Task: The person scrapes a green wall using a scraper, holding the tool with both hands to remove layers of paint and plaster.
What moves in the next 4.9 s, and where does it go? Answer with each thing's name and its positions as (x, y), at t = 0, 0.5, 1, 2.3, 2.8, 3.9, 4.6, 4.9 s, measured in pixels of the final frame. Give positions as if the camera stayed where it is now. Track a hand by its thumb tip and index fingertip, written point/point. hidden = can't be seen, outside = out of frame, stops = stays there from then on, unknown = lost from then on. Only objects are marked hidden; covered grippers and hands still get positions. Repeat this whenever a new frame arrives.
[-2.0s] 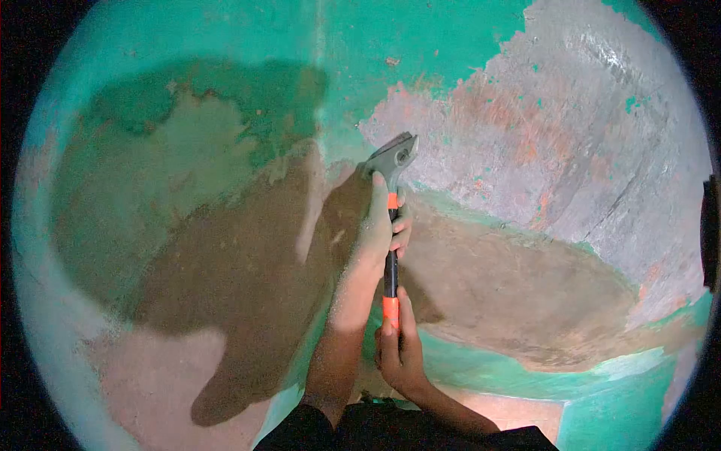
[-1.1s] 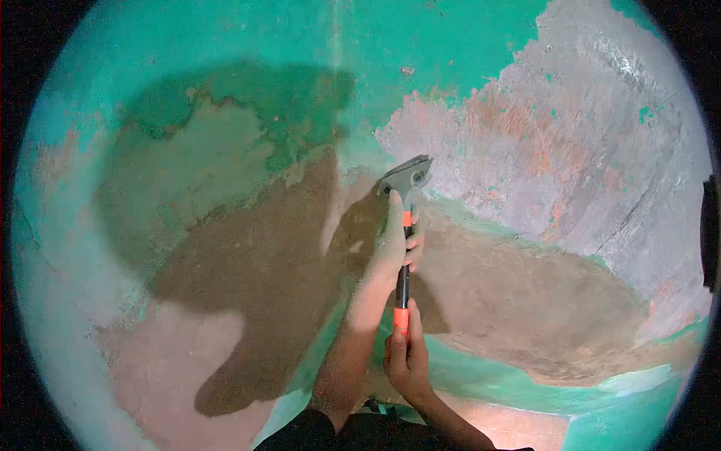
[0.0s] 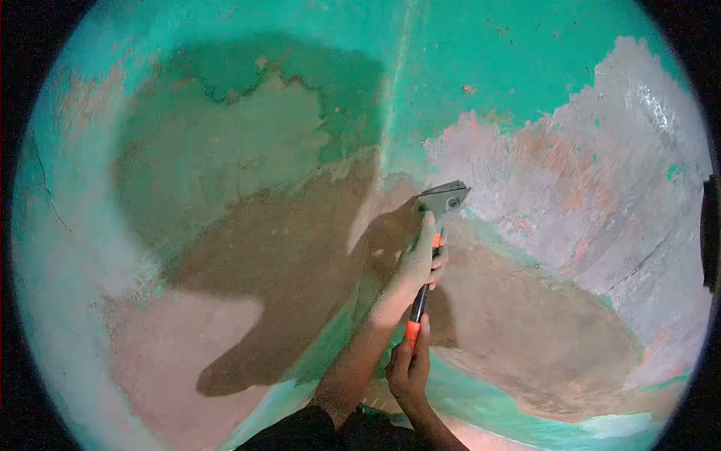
orange and black scraper with gray head: (429, 273) (429, 273) (437, 272) (426, 251) (432, 255) stops
left hand: (427, 215)/(444, 245) (428, 218)/(443, 248) (437, 219)/(451, 249) (428, 187)/(443, 223) (435, 187)/(450, 226) (437, 201)/(453, 237) (438, 189)/(454, 226) (438, 196)/(453, 232)
right hand: (404, 344)/(424, 318) (402, 342)/(422, 316) (407, 344)/(428, 318) (394, 338)/(422, 306) (400, 341)/(428, 309) stops

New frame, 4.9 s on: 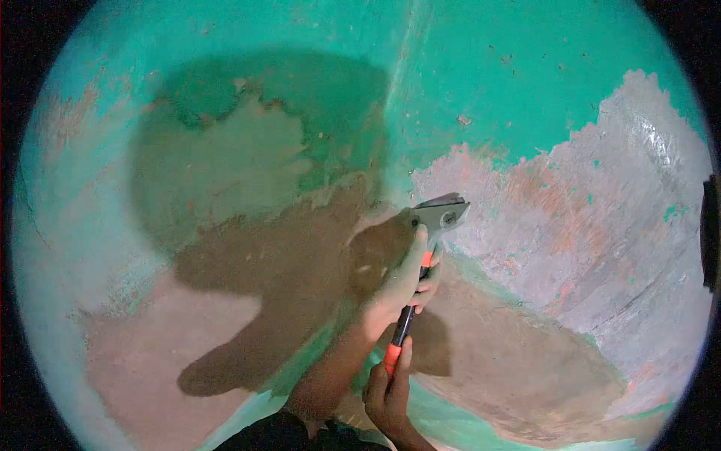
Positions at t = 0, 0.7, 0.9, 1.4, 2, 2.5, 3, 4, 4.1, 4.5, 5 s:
orange and black scraper with gray head: (415, 293) (421, 295) (419, 284) (419, 293) (425, 298) (414, 285) (414, 276) (414, 265) (413, 281) stops
left hand: (421, 231)/(435, 267) (424, 229)/(438, 266) (421, 218)/(437, 255) (422, 230)/(436, 267) (427, 231)/(443, 267) (412, 216)/(433, 254) (414, 209)/(432, 247) (410, 190)/(429, 230) (413, 212)/(431, 250) (410, 213)/(430, 251) (408, 216)/(429, 254)
right hand: (381, 369)/(409, 341) (386, 369)/(414, 340) (386, 363)/(413, 334) (389, 366)/(415, 338) (397, 369)/(421, 341) (389, 363)/(413, 333) (387, 357)/(410, 325) (387, 357)/(414, 322) (388, 365)/(412, 332) stops

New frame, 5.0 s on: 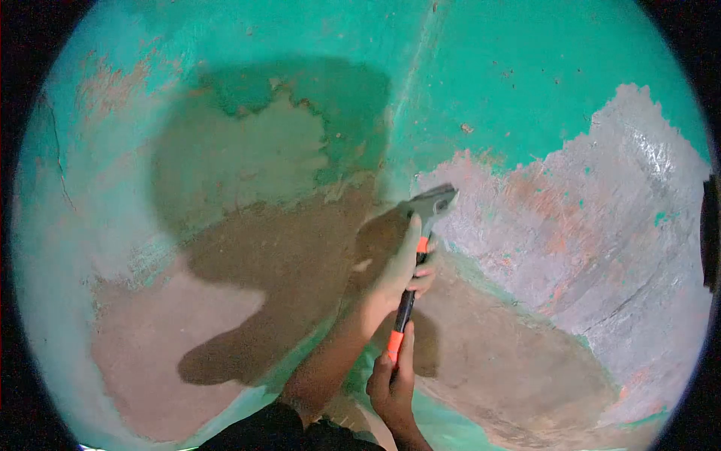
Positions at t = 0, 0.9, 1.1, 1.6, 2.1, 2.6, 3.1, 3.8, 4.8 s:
left hand: (413, 213)/(430, 250) (411, 219)/(434, 253) (405, 209)/(428, 242) (407, 216)/(428, 250) (404, 200)/(426, 236) (403, 206)/(424, 241) (407, 215)/(425, 252) (411, 213)/(431, 253) (417, 205)/(437, 245)
right hand: (386, 354)/(412, 324) (403, 353)/(419, 326) (406, 350)/(422, 321) (401, 348)/(419, 319) (396, 342)/(415, 312) (388, 348)/(411, 319) (380, 347)/(403, 319) (386, 345)/(409, 317) (391, 346)/(418, 317)

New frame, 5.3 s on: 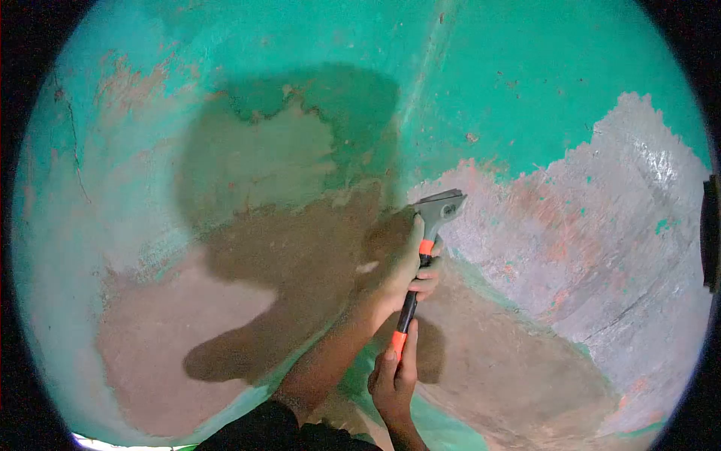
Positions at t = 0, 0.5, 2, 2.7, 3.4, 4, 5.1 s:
orange and black scraper with gray head: (417, 280) (424, 265) (420, 239) (437, 251) (442, 264) (441, 258) (447, 263)
left hand: (416, 214)/(435, 252) (429, 194)/(445, 235) (428, 167)/(441, 211) (445, 176)/(461, 222) (453, 185)/(469, 230) (448, 182)/(466, 224) (459, 177)/(477, 225)
right hand: (391, 347)/(414, 320) (393, 342)/(420, 313) (380, 319)/(411, 289) (398, 332)/(430, 299) (404, 341)/(432, 306) (405, 339)/(436, 303) (409, 336)/(438, 303)

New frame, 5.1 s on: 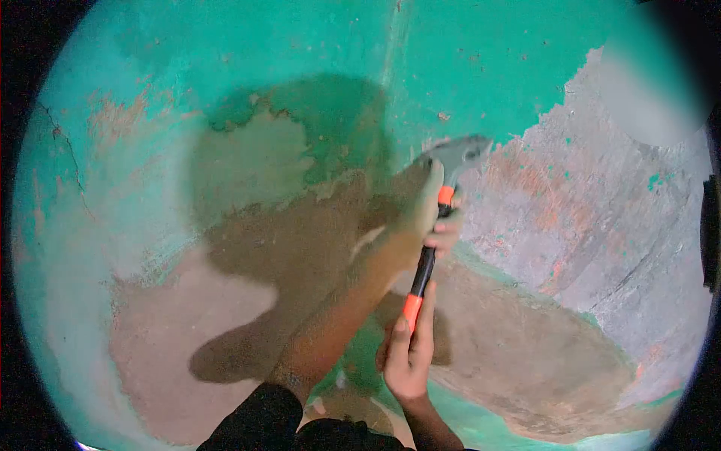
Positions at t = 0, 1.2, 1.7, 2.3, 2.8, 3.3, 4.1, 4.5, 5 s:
orange and black scraper with gray head: (431, 241) (467, 253) (478, 268) (467, 260) (469, 246) (464, 254) (469, 255) (473, 240) (474, 247)
left hand: (433, 157)/(457, 201) (478, 171)/(499, 210) (487, 178)/(505, 220) (479, 175)/(498, 215) (482, 149)/(501, 194) (479, 174)/(495, 218) (484, 162)/(501, 205) (484, 144)/(503, 187) (487, 154)/(505, 196)
right hand: (402, 318)/(429, 283) (434, 329)/(455, 299) (440, 358)/(472, 323) (422, 353)/(458, 319) (423, 344)/(461, 306) (418, 344)/(457, 307) (423, 351)/(459, 311) (431, 342)/(465, 300) (427, 344)/(466, 301)

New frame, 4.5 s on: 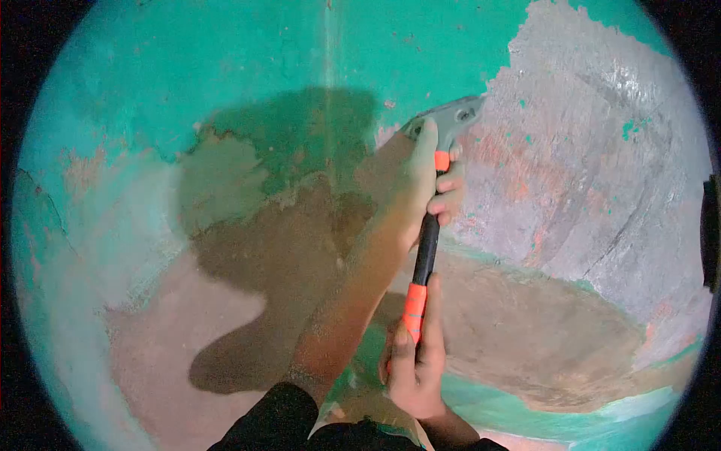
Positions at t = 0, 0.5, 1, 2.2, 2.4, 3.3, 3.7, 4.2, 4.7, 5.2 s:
orange and black scraper with gray head: (430, 223) (433, 230) (438, 249) (464, 244) (457, 236) (457, 235) (455, 226) (454, 241) (463, 228) (471, 216)
left hand: (428, 123)/(457, 163) (433, 132)/(460, 172) (441, 146)/(465, 189) (449, 134)/(486, 173) (442, 130)/(479, 171) (458, 131)/(486, 174) (459, 116)/(488, 162) (462, 129)/(489, 174) (469, 133)/(493, 178) (470, 114)/(498, 161)
right hand: (402, 334)/(436, 286) (400, 336)/(437, 287) (409, 348)/(444, 302) (443, 352)/(472, 299) (429, 348)/(461, 299) (424, 339)/(460, 292) (412, 335)/(453, 287) (416, 343)/(455, 295) (422, 337)/(462, 290) (432, 337)/(471, 283)

